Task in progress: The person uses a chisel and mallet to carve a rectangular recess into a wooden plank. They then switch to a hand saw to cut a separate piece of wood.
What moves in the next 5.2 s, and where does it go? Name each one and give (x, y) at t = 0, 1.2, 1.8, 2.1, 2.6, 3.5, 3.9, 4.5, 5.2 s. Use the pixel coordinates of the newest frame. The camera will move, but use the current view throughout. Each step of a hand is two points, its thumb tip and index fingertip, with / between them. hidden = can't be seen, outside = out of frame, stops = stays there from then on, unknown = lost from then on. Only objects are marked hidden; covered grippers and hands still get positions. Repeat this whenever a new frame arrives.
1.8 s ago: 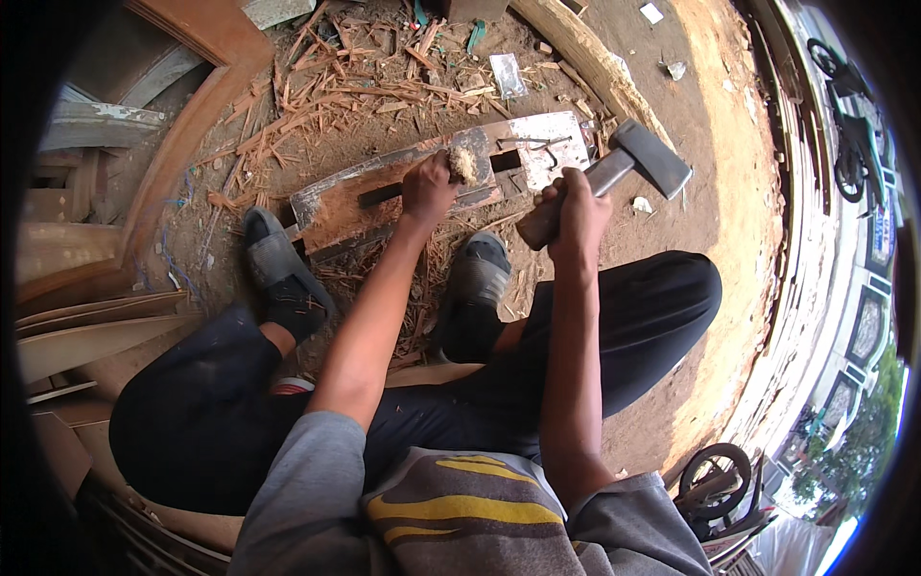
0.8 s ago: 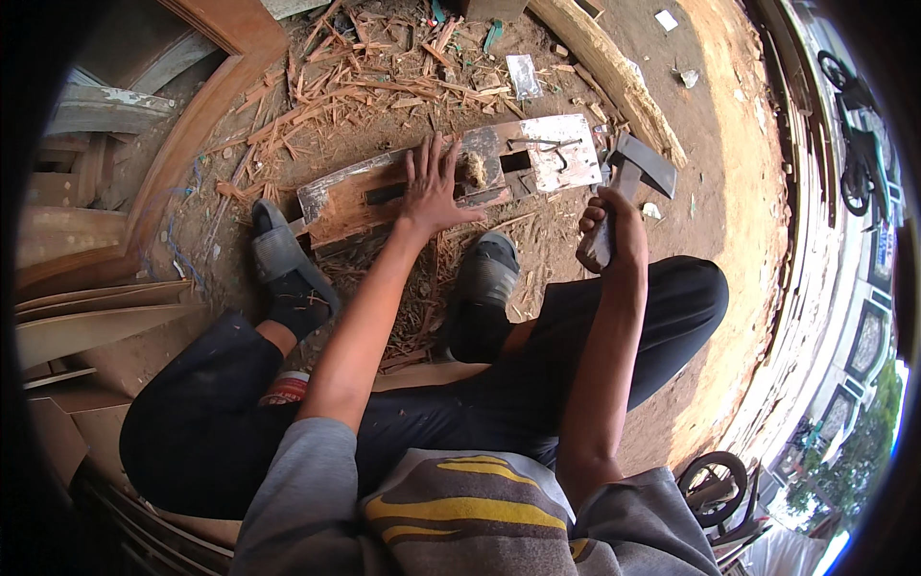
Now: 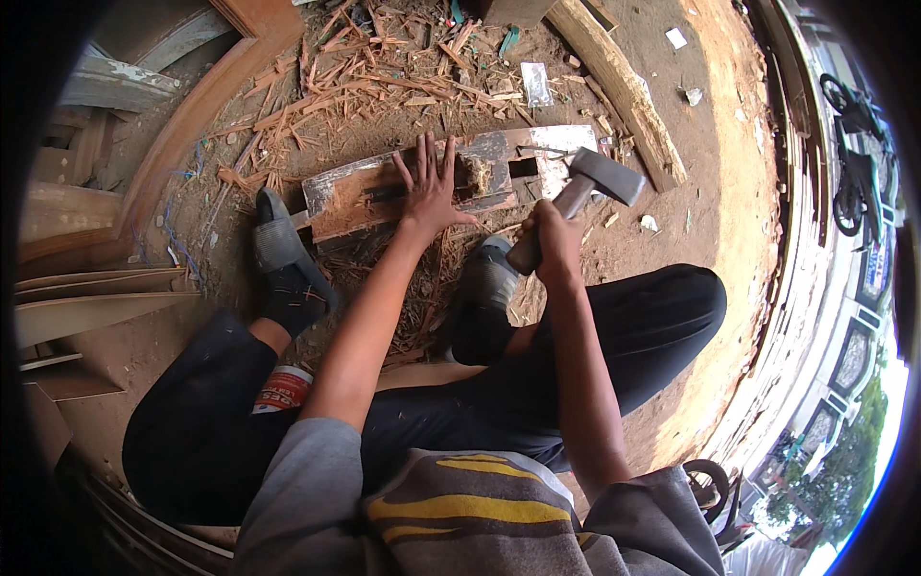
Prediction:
hatchet-style hammer with wooden handle: (580, 194) (482, 203) (485, 203) (554, 199) (494, 211) (523, 199) stops
chisel with frayed wooden handle: (427, 186) (408, 187) (410, 187) (413, 186) (412, 187) (415, 180) (279, 206) (305, 163) (313, 139)
left hand: (476, 220)/(448, 137) (454, 222)/(408, 151) (455, 226)/(415, 151) (462, 226)/(428, 157) (465, 219)/(442, 152) (452, 181)/(427, 148) (228, 175)/(254, 173) (293, 109)/(300, 122) (330, 94)/(318, 99)
right hand: (539, 203)/(539, 211) (476, 227)/(477, 234) (466, 244)/(471, 250) (530, 209)/(536, 218) (478, 237)/(480, 244) (495, 210)/(490, 215) (491, 204)/(487, 208) stops

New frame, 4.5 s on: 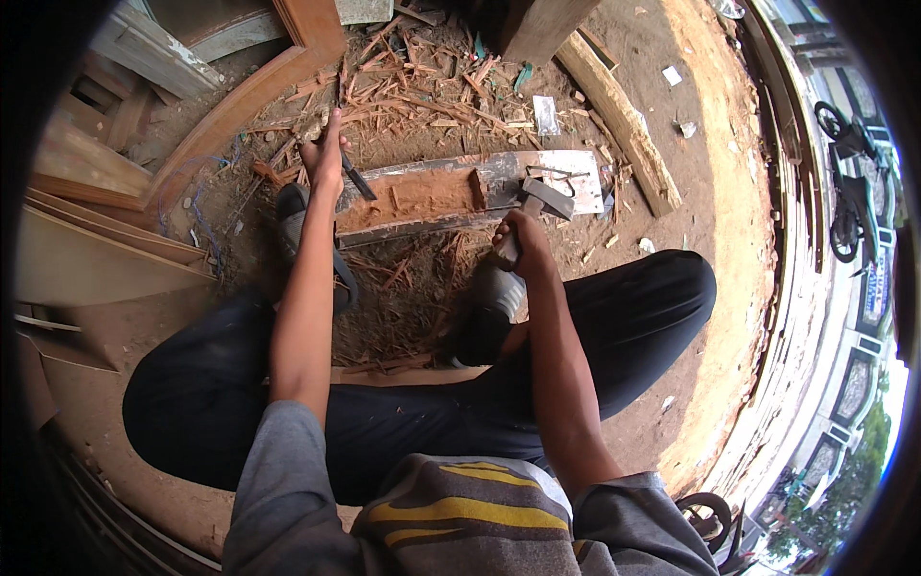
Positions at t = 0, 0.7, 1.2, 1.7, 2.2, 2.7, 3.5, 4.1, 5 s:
hatchet-style hammer with wooden handle: (531, 213) (531, 208) (525, 211) (532, 205) (426, 16) (441, 41) (428, 1) outside (469, 129)
chisel with frayed wooden handle: (343, 161) (353, 141) (342, 147) (353, 147) (368, 142) (363, 141) (377, 139) (358, 145) (354, 148)
left hand: (339, 111)/(342, 126) (374, 103)/(361, 108) (347, 105)/(343, 125) (364, 117)/(357, 115) (383, 124)/(374, 116) (378, 123)/(373, 117) (393, 122)/(387, 115) (373, 126)/(368, 119) (372, 130)/(367, 124)
right hand: (506, 217)/(506, 221) (504, 212)/(503, 215) (509, 197)/(504, 203) (509, 201)/(510, 208) outside/(391, 3) outside unknown

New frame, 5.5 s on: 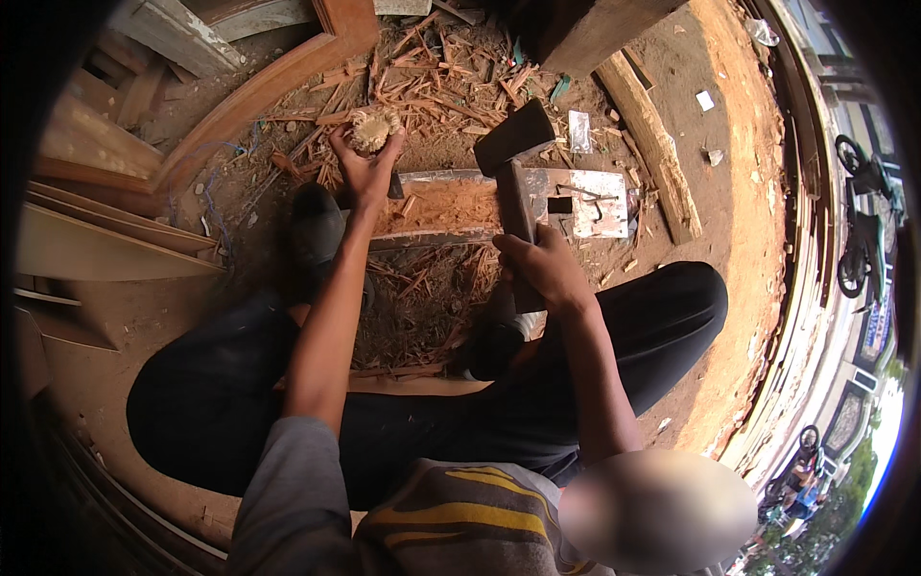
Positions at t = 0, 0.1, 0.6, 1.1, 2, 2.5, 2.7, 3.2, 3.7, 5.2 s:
hatchet-style hammer with wooden handle: (514, 187) (536, 214) (540, 219) (536, 221) (544, 223) (547, 224) (542, 221) (545, 221) (589, 230) (621, 227)
chisel with frayed wooden handle: (378, 151) (381, 152) (376, 148) (399, 164) (449, 202) (453, 199) (424, 164) (482, 156) (547, 196) (543, 201)
left hand: (395, 131)/(371, 123) (398, 124)/(351, 111) (385, 88)/(368, 101) (425, 121)/(386, 101) (469, 209)/(474, 172) (477, 209)/(474, 171) (445, 156)/(441, 149) (513, 142)/(506, 144) (581, 196)/(578, 177) (575, 211)/(567, 182)
right hand: (500, 240)/(507, 251) (517, 252)/(521, 263) (520, 256)/(520, 267) (515, 258)/(517, 272) (529, 243)/(532, 251) (531, 241)/(531, 248) (527, 239)/(524, 244) (529, 235)/(531, 247) (578, 235)/(574, 248) (606, 254)/(607, 260)

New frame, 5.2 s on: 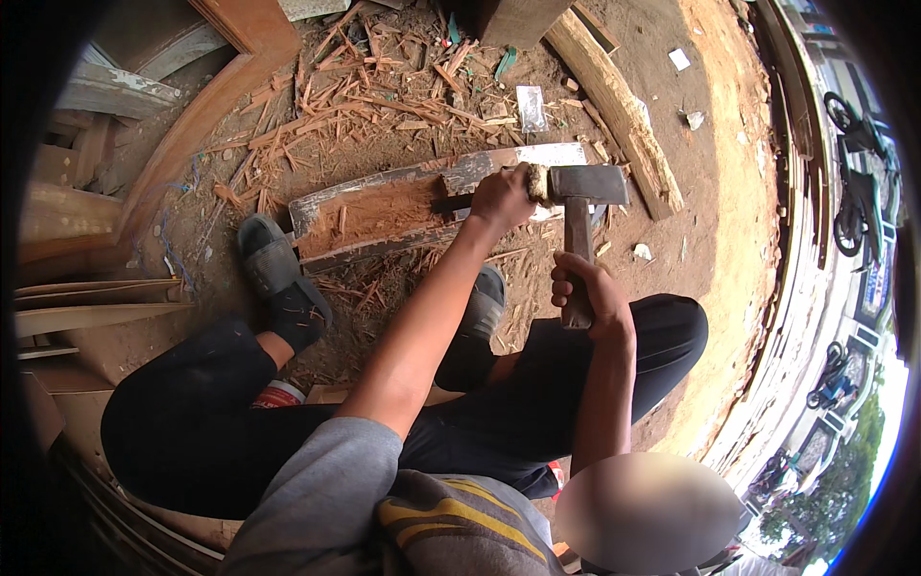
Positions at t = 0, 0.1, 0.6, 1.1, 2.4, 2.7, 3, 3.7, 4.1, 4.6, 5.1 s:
hatchet-style hammer with wooden handle: (578, 223) (593, 230) (624, 219) (718, 236) (708, 229) (686, 243) (745, 233) (592, 222) (573, 237) (567, 223) (560, 222)
chisel with frayed wooden handle: (497, 193) (501, 193) (503, 194) (505, 200) (503, 201) (493, 200) (499, 202) (499, 202) (497, 198) (427, 178) (336, 166)
left hand: (533, 201)/(523, 169) (529, 202)/(523, 170) (540, 201)/(529, 162) (544, 209)/(533, 150) (542, 206)/(524, 145) (532, 204)/(516, 146) (533, 209)/(518, 150) (529, 206)/(519, 153) (546, 218)/(536, 158) (437, 158)/(439, 164) (278, 125)/(305, 122)
right hand: (562, 256)/(565, 261) (580, 253)/(576, 260) (612, 231)/(603, 231) (686, 223)/(682, 233) (677, 217)/(671, 228) (687, 265)/(676, 280) (733, 210)/(711, 217) (628, 229)/(610, 236) (571, 238)/(559, 251) (550, 224)/(548, 232) (541, 217)/(535, 222)

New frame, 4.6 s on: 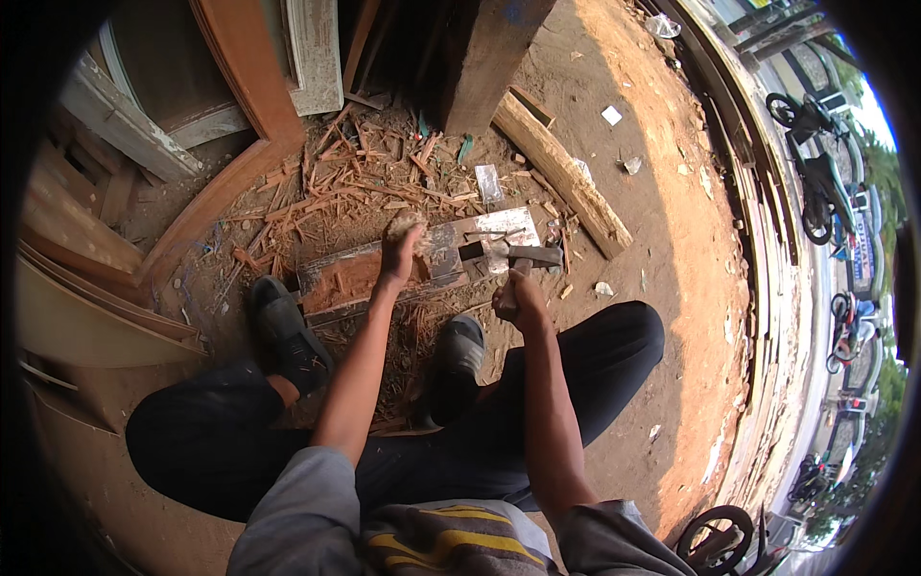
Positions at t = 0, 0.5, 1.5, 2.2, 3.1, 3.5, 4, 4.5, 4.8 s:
hatchet-style hammer with wooden handle: (524, 268) (520, 272) (512, 282) (510, 284) (513, 280) (517, 272) (528, 244) (461, 280) (627, 143)
chisel with frayed wooden handle: (409, 242) (340, 233) (381, 247) (394, 244) (409, 261) (414, 258) (407, 266) (433, 264) (430, 267)
left hand: (415, 225)/(417, 231) (299, 196)/(316, 199) (378, 203)/(382, 206) (412, 232)/(405, 240) (431, 256)/(423, 253) (435, 257)/(429, 250) (424, 257)/(423, 251) (448, 261)/(447, 251) (445, 263)/(440, 249)
right hand: (510, 271)/(509, 278) (504, 269)/(501, 276) (497, 269)/(496, 274) (493, 275)/(492, 278) (489, 278)/(490, 286) (498, 286)/(502, 290) (500, 256)/(506, 267) (448, 312)/(459, 329) (567, 159)/(562, 195)

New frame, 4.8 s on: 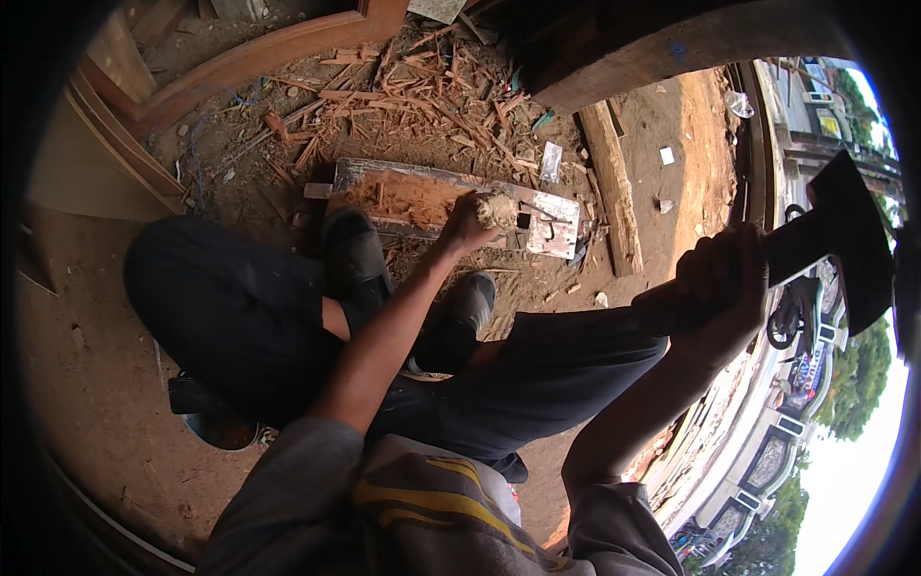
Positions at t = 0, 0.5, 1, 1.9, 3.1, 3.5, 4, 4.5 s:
hatchet-style hammer with wooden handle: (792, 252) (649, 217) (524, 246) (699, 210) (505, 214) (550, 292) (518, 273) (526, 283)
chisel with frayed wooden handle: (486, 216) (488, 218) (482, 221) (490, 218) (472, 203) (477, 192) (479, 199) (460, 262)
left hand: (505, 219)/(504, 204) (505, 223)/(507, 208) (505, 225)/(510, 210) (505, 223)/(509, 209) (491, 209)/(491, 202) (466, 193)/(476, 176) (491, 206)/(474, 216) (472, 275)/(460, 279)
right hand: (751, 231)/(732, 249) (605, 253)/(599, 259) (495, 280)/(500, 297) (638, 260)/(629, 263) (475, 265)/(479, 282) (520, 297)/(519, 305) (492, 280)/(490, 288) (504, 282)/(501, 288)

